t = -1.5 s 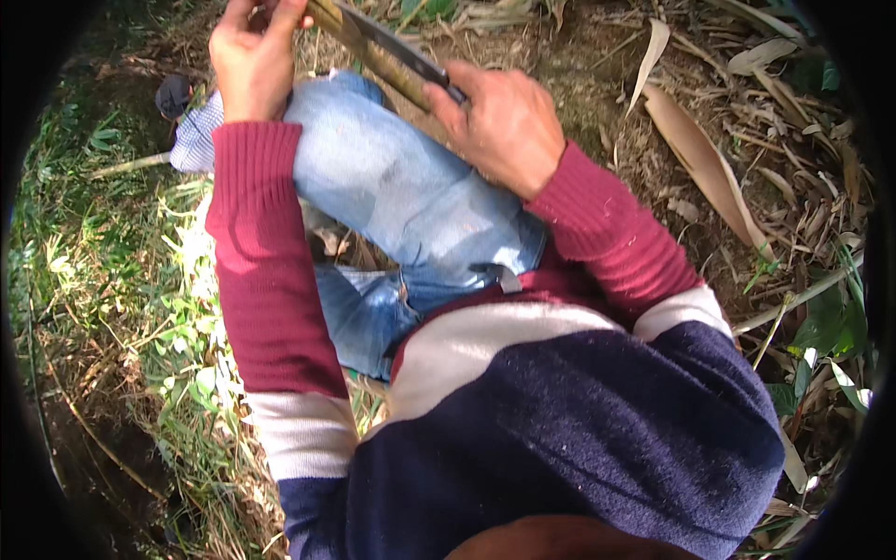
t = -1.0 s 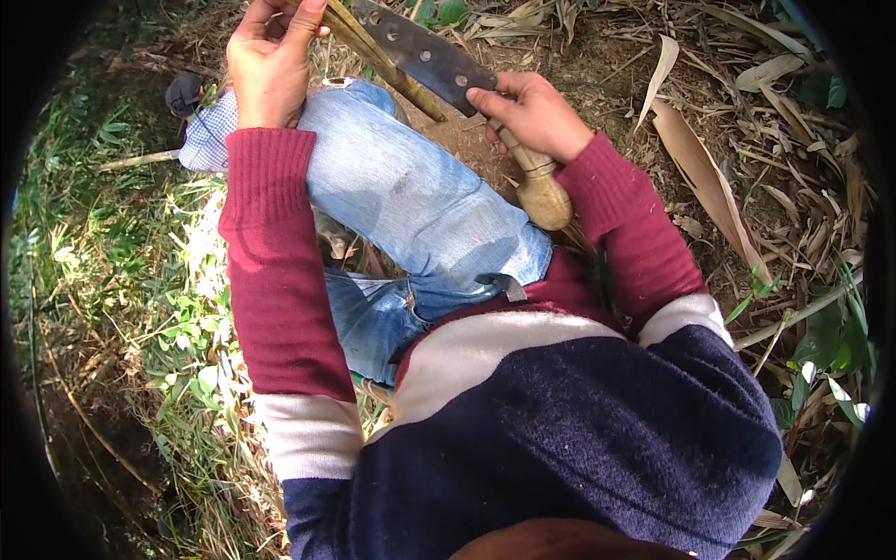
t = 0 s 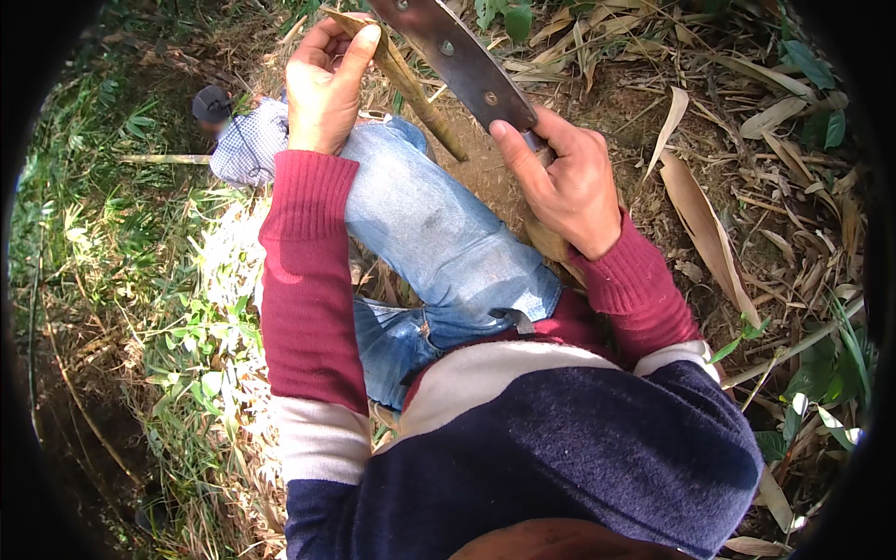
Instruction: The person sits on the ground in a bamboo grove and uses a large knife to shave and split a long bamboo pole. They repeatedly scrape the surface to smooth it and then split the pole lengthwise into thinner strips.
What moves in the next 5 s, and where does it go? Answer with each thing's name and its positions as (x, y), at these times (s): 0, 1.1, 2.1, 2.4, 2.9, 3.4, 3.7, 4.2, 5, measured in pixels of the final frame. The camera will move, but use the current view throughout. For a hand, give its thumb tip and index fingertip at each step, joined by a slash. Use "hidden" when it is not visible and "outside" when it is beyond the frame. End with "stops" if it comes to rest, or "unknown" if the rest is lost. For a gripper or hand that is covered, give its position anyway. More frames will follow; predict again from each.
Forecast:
large knife with wooden handle: (484, 90) (471, 87) (489, 59) (471, 57) (465, 64) (467, 108) (475, 112) (487, 71) (456, 72)
right hand: (499, 131)/(512, 136) (474, 119)/(494, 106) (485, 87)/(503, 83) (467, 85)/(487, 80) (470, 90)/(490, 80) (478, 137)/(494, 131) (488, 131)/(497, 143) (499, 99)/(498, 105) (458, 98)/(479, 111)

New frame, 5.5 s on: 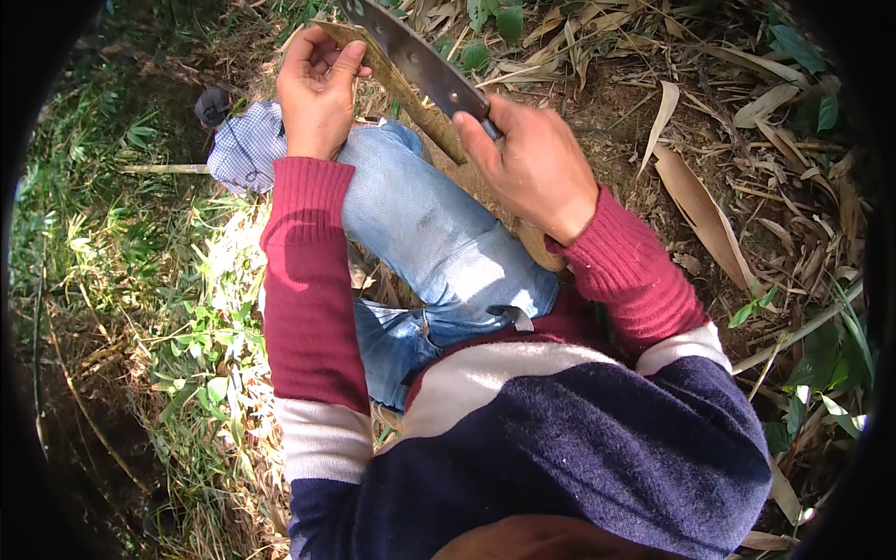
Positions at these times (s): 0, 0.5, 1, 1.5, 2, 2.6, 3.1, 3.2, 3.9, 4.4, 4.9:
large knife with wooden handle: (454, 92) (461, 120) (495, 96) (472, 116) (481, 108) (453, 0) outside outside (583, 23) (515, 72) (452, 82)
split bamboo strip: (398, 87) (394, 82) (394, 81) (391, 82) (396, 84) (398, 67) (400, 67) (403, 66) (398, 79) stops
left hand: (359, 42)/(348, 31) (357, 45)/(345, 34) (340, 38)/(335, 30) (331, 38)/(327, 34) (337, 42)/(337, 36) (371, 47)/(364, 29) (377, 51)/(372, 34) (380, 49)/(374, 34) (351, 39)/(347, 35) (351, 41)/(347, 34) (361, 47)/(345, 40)
right hand: (461, 124)/(484, 136) (477, 144)/(492, 146) (511, 122)/(513, 136) (500, 157)/(504, 139) (507, 142)/(512, 135) (425, 46)/(439, 2) (405, 40)/outside (410, 26)/outside (582, 46)/(582, 44) (525, 86)/(523, 85) (464, 95)/(470, 91)

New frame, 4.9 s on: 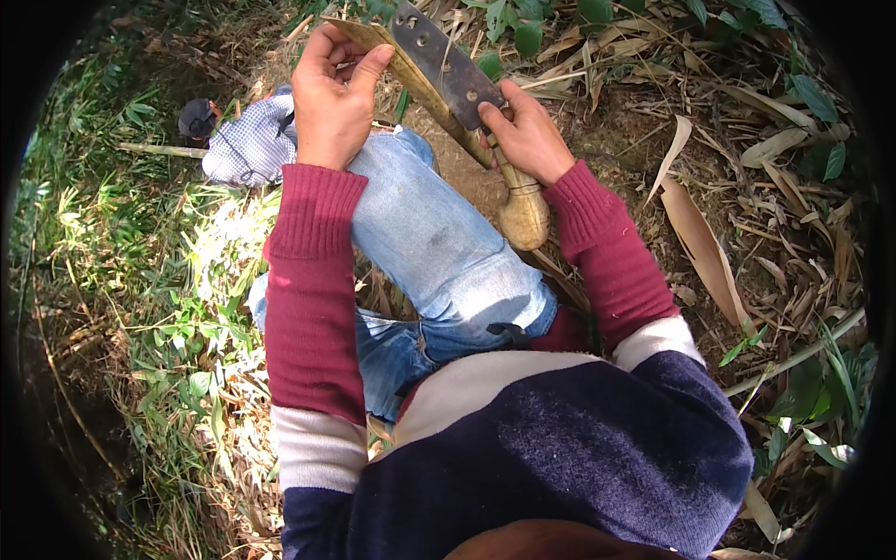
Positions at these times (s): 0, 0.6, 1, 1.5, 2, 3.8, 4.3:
large knife with wooden handle: (470, 94) (481, 121) (495, 115) (527, 63) (512, 80) (615, 73) (542, 64)
left hand: (387, 47)/(370, 37) (383, 51)/(364, 38) (393, 52)/(375, 40) (393, 51)/(388, 33) (407, 45)/(401, 35) (385, 43)/(371, 27) (395, 55)/(389, 36)
right hand: (482, 108)/(487, 105) (493, 139)/(500, 125) (508, 113)/(501, 113) (525, 90)/(527, 80) (513, 109)/(519, 99) (593, 77)/(606, 82) (534, 88)/(545, 82)

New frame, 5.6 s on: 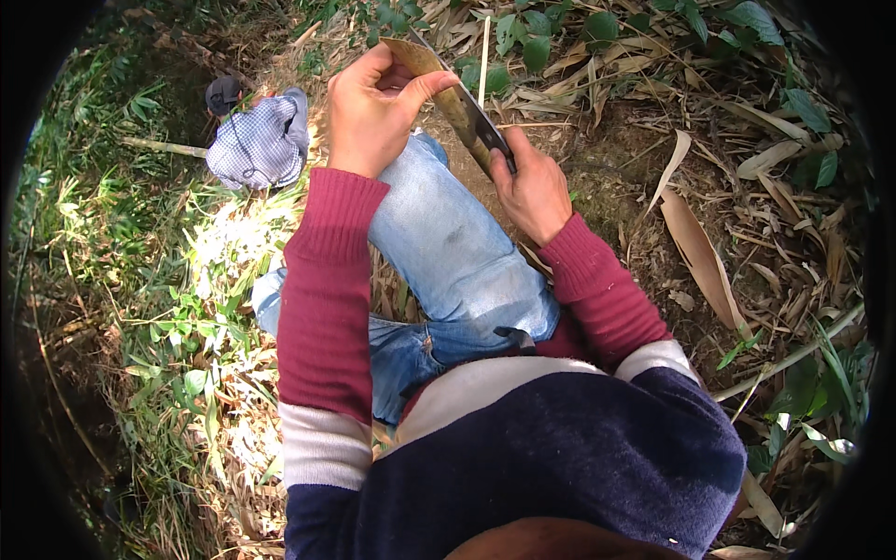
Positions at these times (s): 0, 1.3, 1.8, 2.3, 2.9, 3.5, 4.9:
large knife with wooden handle: (486, 132) (493, 133) (524, 99) (484, 111) (553, 90) (504, 113) (512, 123)
left hand: (445, 80)/(430, 66) (445, 81)/(427, 67) (444, 89)/(432, 71) (449, 90)/(435, 76) (434, 72)/(416, 56) (423, 72)/(411, 55) (440, 75)/(425, 40)
right hand: (497, 156)/(507, 150) (503, 153)/(516, 145) (507, 125)/(508, 117) (470, 150)/(474, 119) (543, 105)/(554, 95) (510, 127)/(505, 130) (518, 135)/(512, 137)

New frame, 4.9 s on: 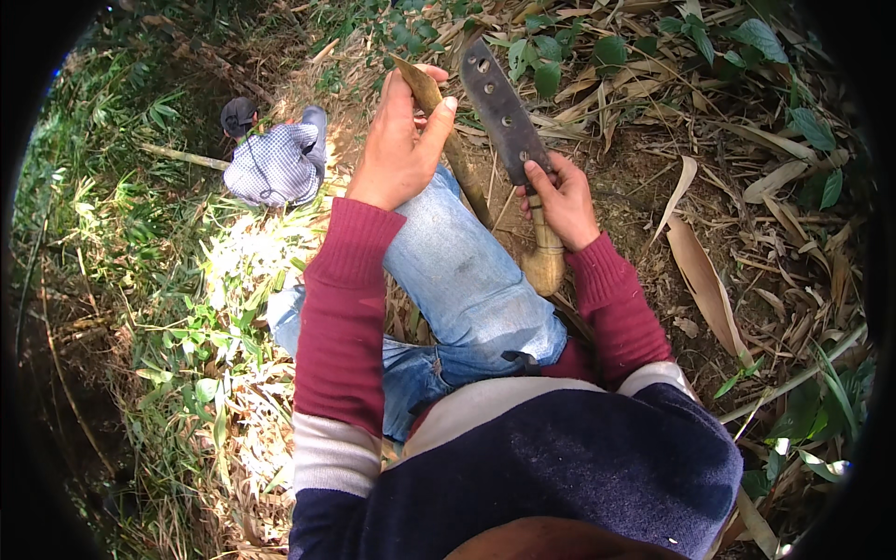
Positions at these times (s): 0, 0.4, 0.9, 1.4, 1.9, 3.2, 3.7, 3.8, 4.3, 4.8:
large knife with wooden handle: (522, 151) (527, 147) (533, 130) (540, 94) (493, 45) (606, 126) (556, 135) (558, 132) (551, 132) (541, 143)
split bamboo strip: (452, 143) (440, 135) (445, 126) (454, 132) (460, 141) (451, 125) (452, 136) (451, 145) (453, 134) (449, 132)
left hand: (452, 107)/(437, 72) (429, 100)/(417, 48) (430, 88)/(436, 82) (448, 93)/(464, 85) (469, 123)/(459, 110) (427, 84)/(441, 74) (455, 110)/(446, 90) (464, 116)/(449, 96) (441, 94)/(430, 84) (430, 97)/(423, 88)
right hand: (527, 163)/(522, 165) (532, 159)/(527, 162) (531, 148)/(531, 146) (524, 116)/(545, 86) (463, 99)/(469, 70) (600, 144)/(622, 102) (554, 159)/(571, 117) (557, 154)/(572, 113) (549, 152)/(560, 122) (541, 162)/(549, 135)

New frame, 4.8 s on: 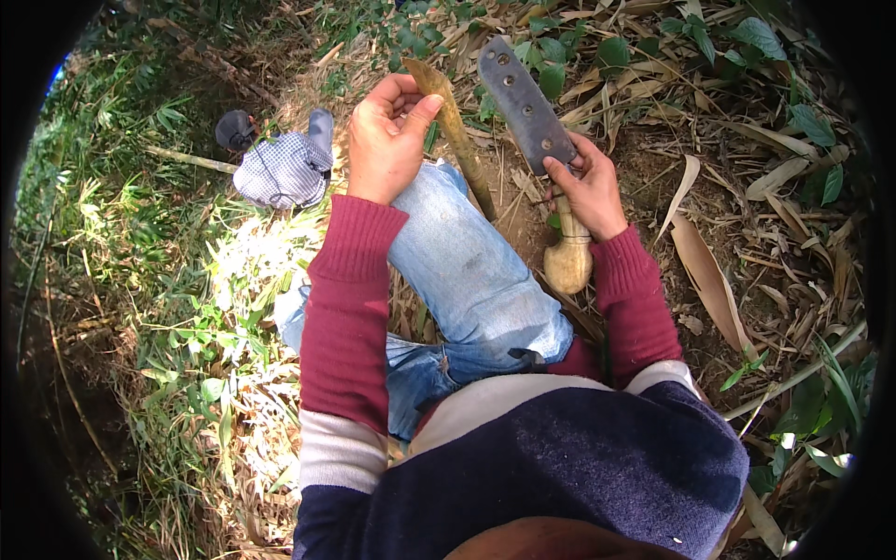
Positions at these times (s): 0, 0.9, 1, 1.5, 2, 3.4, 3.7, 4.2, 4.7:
large knife with wooden handle: (546, 143) (534, 110) (525, 100) (503, 77) (491, 89) (458, 92) (497, 96) (496, 99) (460, 86)
left hand: (437, 97)/(431, 88) (440, 100)/(433, 89) (441, 101)/(433, 90) (442, 100)/(430, 90) (442, 96)/(428, 81) (427, 89)/(407, 76) stops
right hand: (546, 161)/(554, 135) (544, 131)/(548, 98) (539, 119)/(542, 74) (533, 92)/(520, 12) (520, 106)/(501, 24) (502, 135)/(459, 43) (516, 106)/(486, 25) (519, 121)/(511, 24) (483, 117)/(467, 26)

